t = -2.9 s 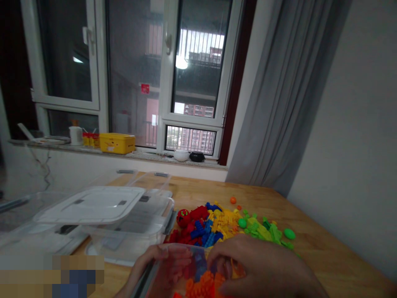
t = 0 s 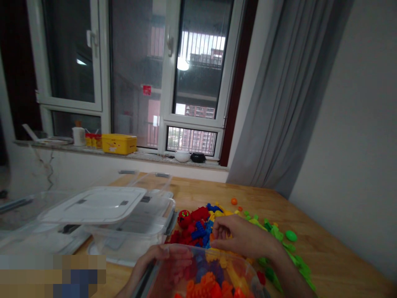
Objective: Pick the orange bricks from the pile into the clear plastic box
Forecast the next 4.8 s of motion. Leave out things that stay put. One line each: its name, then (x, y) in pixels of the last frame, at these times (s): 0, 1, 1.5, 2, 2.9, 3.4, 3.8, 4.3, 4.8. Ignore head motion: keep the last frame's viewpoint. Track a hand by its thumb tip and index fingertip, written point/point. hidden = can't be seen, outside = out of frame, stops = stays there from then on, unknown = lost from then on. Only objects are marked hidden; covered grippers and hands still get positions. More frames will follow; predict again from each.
small orange brick: hidden hidden hidden hidden (238, 225) (224, 231) (216, 260) hidden hidden
left hand: (173, 255)/(185, 250) (173, 253)/(189, 244) (171, 253)/(190, 241) unknown
right hand: (213, 245)/(217, 242) (215, 243)/(213, 237) (237, 230)/(234, 225) (242, 236)/(237, 231) (243, 233)/(236, 228) (229, 232)/(225, 225) (225, 261)/(216, 249) (222, 268)/(216, 251) (233, 225)/(234, 223)

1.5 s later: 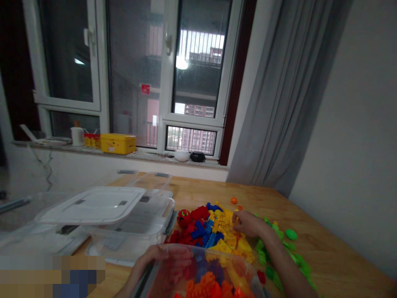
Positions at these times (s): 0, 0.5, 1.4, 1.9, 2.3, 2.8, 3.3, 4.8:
small orange brick: hidden hidden (238, 224) (223, 230) (215, 260) hidden hidden hidden
right hand: (237, 229)/(234, 224) (242, 236)/(237, 231) (243, 232)/(236, 227) (229, 231)/(224, 224) (225, 262)/(215, 249) (222, 269)/(216, 251) (233, 224)/(234, 222) (239, 233)/(239, 230)

